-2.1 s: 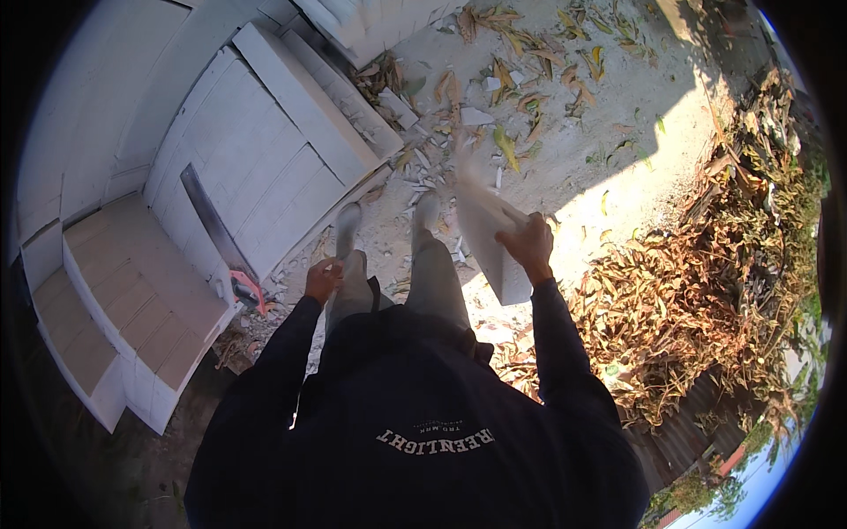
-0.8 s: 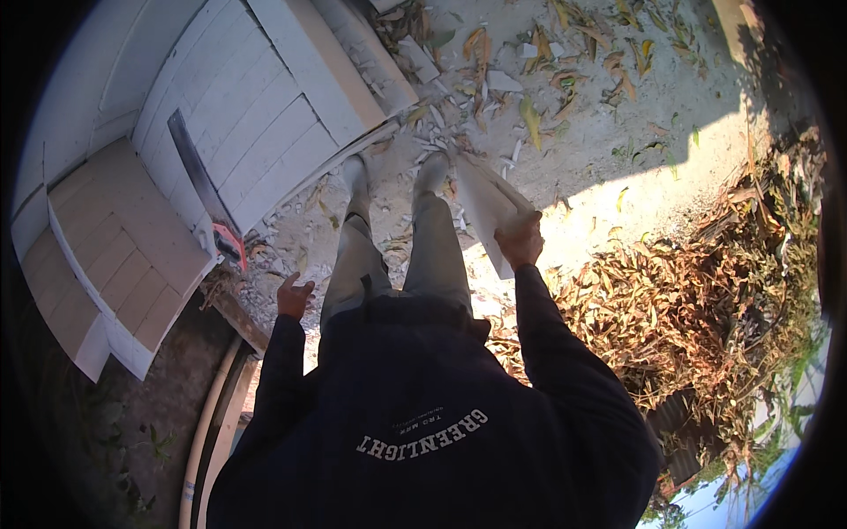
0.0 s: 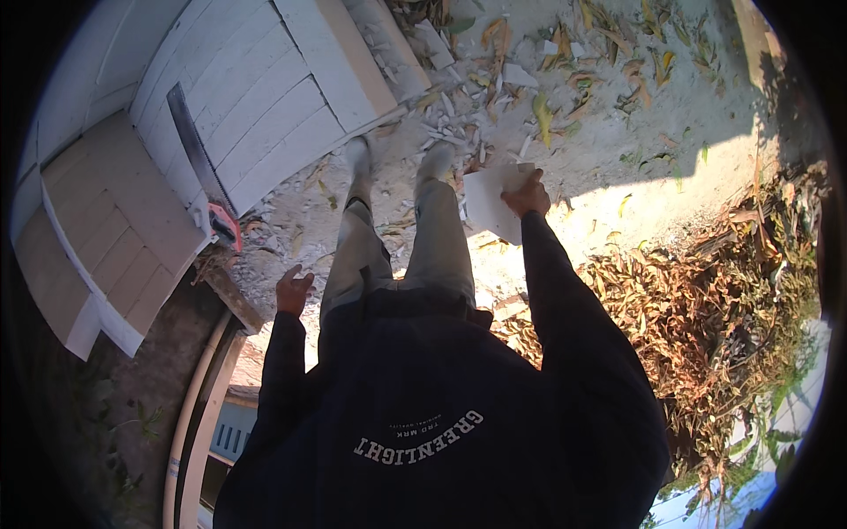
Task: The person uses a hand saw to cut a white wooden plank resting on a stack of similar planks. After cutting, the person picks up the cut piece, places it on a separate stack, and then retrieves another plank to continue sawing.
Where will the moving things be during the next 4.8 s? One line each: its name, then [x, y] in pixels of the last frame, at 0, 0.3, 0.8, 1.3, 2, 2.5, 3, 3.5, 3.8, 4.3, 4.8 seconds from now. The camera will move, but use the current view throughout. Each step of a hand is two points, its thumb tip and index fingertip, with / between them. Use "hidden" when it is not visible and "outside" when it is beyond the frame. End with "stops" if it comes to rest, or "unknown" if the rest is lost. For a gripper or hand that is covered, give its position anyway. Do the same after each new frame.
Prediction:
grooved white plank: [496, 201] [493, 226] [498, 238] [487, 229] [499, 252] [517, 267] [510, 274] [514, 274] [499, 256] [505, 248] [509, 253]
left hand: [310, 275]/[301, 266] [314, 270]/[306, 261] [298, 257]/[290, 246] [307, 277]/[300, 269] [466, 198]/[466, 174] [482, 177]/[482, 152] [487, 237]/[489, 238] [474, 221]/[470, 223] [491, 228]/[493, 233] [504, 245]/[505, 242] [512, 246]/[508, 247]
right hand: [505, 194]/[533, 175] [499, 246]/[529, 230] [512, 242]/[543, 225] [495, 242]/[526, 223] [506, 323]/[539, 310] [527, 342]/[560, 328] [525, 340]/[550, 328] [519, 329]/[545, 317] [512, 323]/[544, 303] [519, 311]/[539, 303] [504, 315]/[546, 294]

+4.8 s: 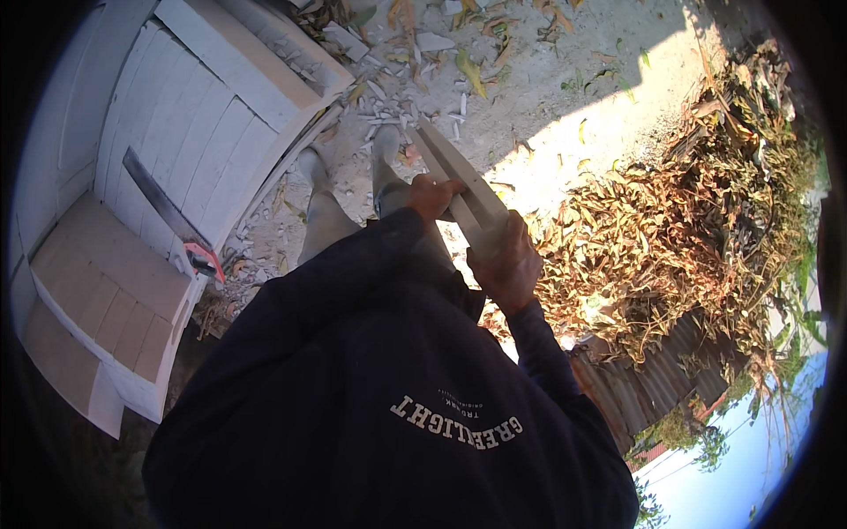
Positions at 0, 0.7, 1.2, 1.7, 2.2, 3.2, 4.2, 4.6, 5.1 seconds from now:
grooved white plank: [459, 188] [450, 187] [440, 188] [466, 188] [471, 133] outside outside outside outside
left hand: [462, 182]/[460, 187] [438, 192]/[448, 184] [407, 186]/[415, 185] [414, 176]/[449, 185] [401, 96]/[443, 80] unknown
right hand: [474, 247]/[508, 212] [468, 243]/[495, 216] [462, 231]/[496, 200] [485, 266]/[528, 229] [516, 303]/[578, 284] [596, 19]/outside unknown

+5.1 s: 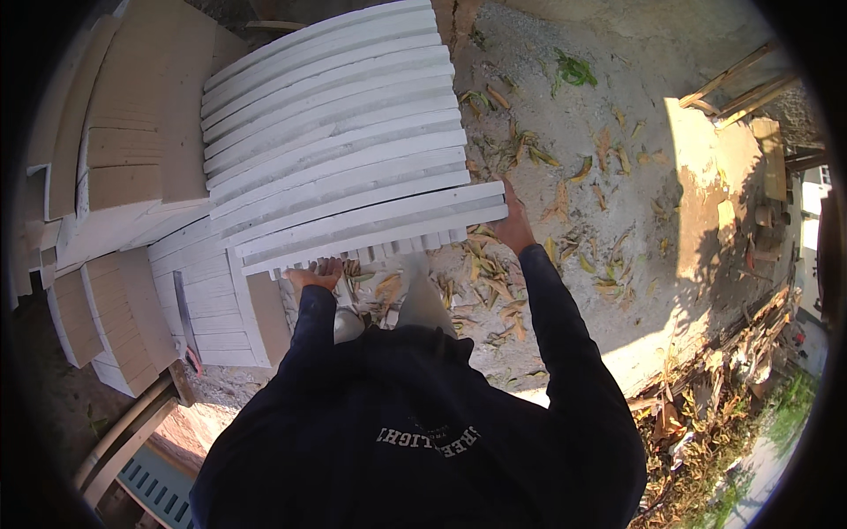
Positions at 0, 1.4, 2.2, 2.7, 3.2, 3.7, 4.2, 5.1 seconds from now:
grooved white plank: [375, 227] [363, 234] [385, 234] [399, 251] [346, 240] [337, 221] stops
left hand: [285, 267]/[314, 260] [222, 266]/[246, 264] [255, 266]/[258, 245] [259, 271]/[262, 251] [259, 261]/[266, 249] [312, 374]/[318, 374] [283, 366]/[288, 363] [320, 411]/[323, 410]
right hand: [486, 217]/[496, 174] [505, 165]/[490, 165] [506, 192]/[498, 183] [521, 181]/[513, 180] [533, 192]/[534, 206] [416, 281]/[427, 279] [424, 312]/[425, 315] [257, 254]/[256, 228]

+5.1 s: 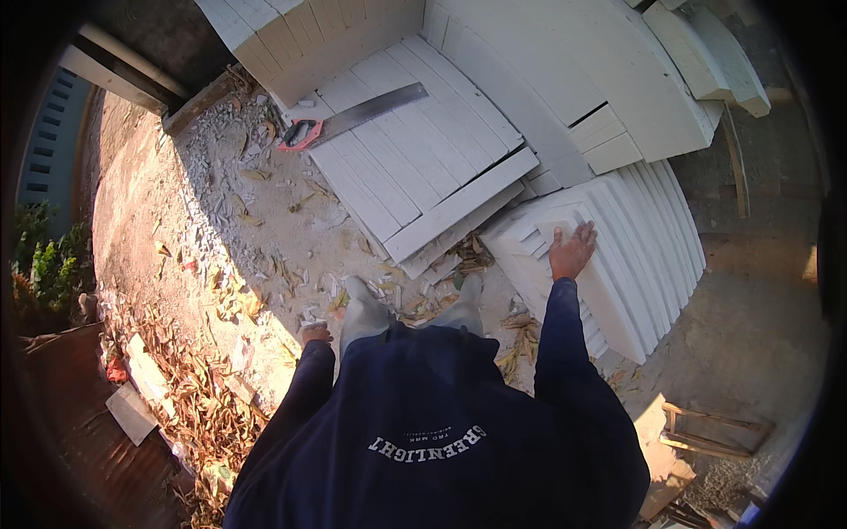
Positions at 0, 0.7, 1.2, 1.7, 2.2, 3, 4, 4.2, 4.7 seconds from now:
plain white plank: [254, 56] [254, 56] [254, 56] [254, 56] [254, 56] [254, 56] [250, 44] [243, 38] [233, 44]
left hand: [323, 322]/[324, 323] [273, 292]/[276, 297] [192, 190]/[199, 198] [193, 25]/[194, 26] outside outside [215, 2]/[210, 11] [214, 2]/[211, 10] [209, 6]/[210, 11]
right hand: [560, 228]/[583, 223] [544, 225]/[574, 219] [375, 48]/[408, 42] outside outside outside [240, 55]/[274, 50] [253, 45]/[288, 50] [229, 50]/[272, 54]

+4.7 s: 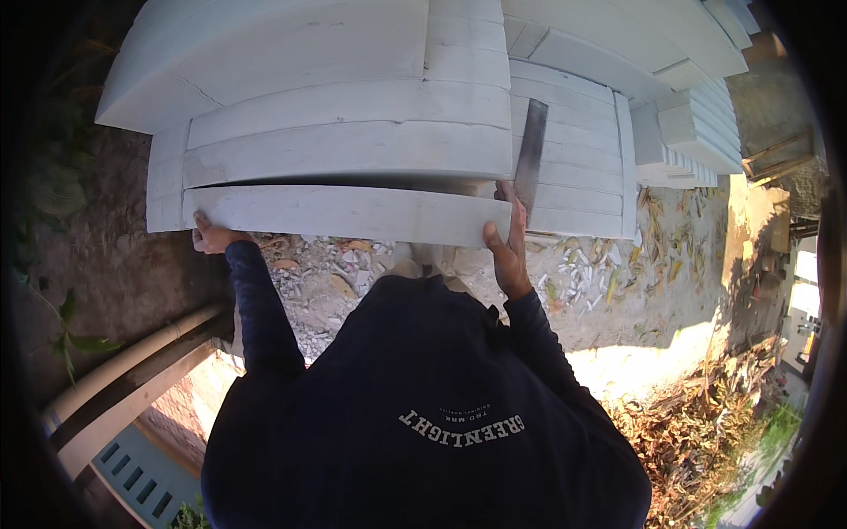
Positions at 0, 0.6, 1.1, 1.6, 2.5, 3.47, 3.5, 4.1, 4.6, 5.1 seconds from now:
plain white plank: [344, 214] [336, 210] [367, 236] [535, 265] [636, 147] [633, 196] stops
red-handled hand saw: [528, 161] [528, 161] [528, 161] [528, 161] [528, 161] [511, 176] [512, 175] [513, 141] [604, 160] [652, 252]
left hand: [195, 214]/[199, 218] [273, 231]/[273, 175] [276, 253]/[279, 203] [431, 301]/[438, 265] [600, 197]/[589, 175] [485, 248]/[487, 231] [485, 246]/[485, 231] [497, 197]/[492, 192] [593, 247]/[593, 226] [619, 300]/[623, 300]
right hand: [486, 225]/[512, 183] [445, 251]/[442, 180] [460, 260]/[453, 213] [584, 273]/[574, 232] [629, 114]/[617, 101] [575, 310]/[585, 305] [571, 311]/[581, 306] [569, 301]/[579, 293] [610, 272]/[605, 255] [641, 298]/[641, 287]

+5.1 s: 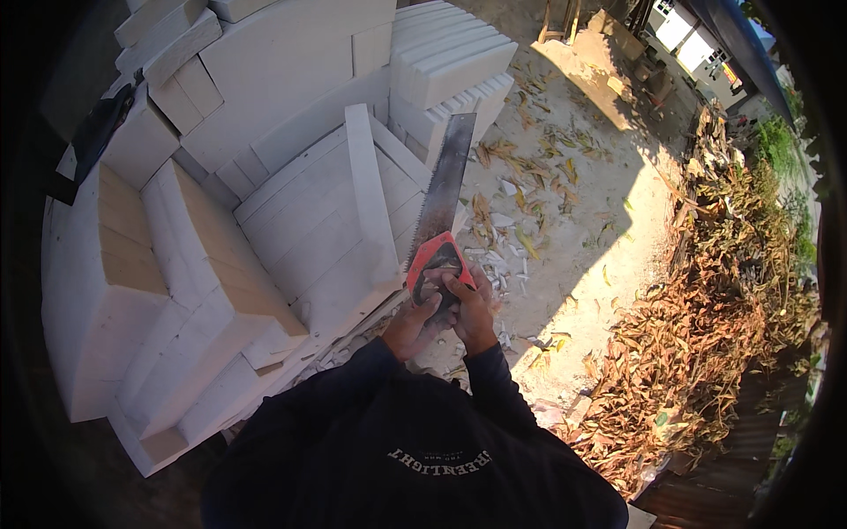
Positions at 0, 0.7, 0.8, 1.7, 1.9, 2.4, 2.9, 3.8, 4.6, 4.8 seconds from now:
plain white plank: [372, 198] [373, 186] stops
red-handled hand saw: [441, 218] [505, 324] [509, 332] [455, 246] [428, 261] [458, 266] [419, 268] [408, 265] stops
left hand: [434, 295]/[446, 287] [402, 254]/[357, 244] [397, 255]/[354, 243] [382, 230]/[369, 224] [387, 235]/[364, 222] [353, 244]/[331, 239] [395, 243]/[373, 229] [393, 246]/[389, 217] stops
right hand: [451, 272]/[447, 261] [508, 350]/[507, 340] [511, 360]/[510, 351] [464, 315]/[479, 289] [439, 319]/[448, 297] [460, 325]/[468, 305] [432, 327]/[436, 303] [423, 325]/[430, 303] stops

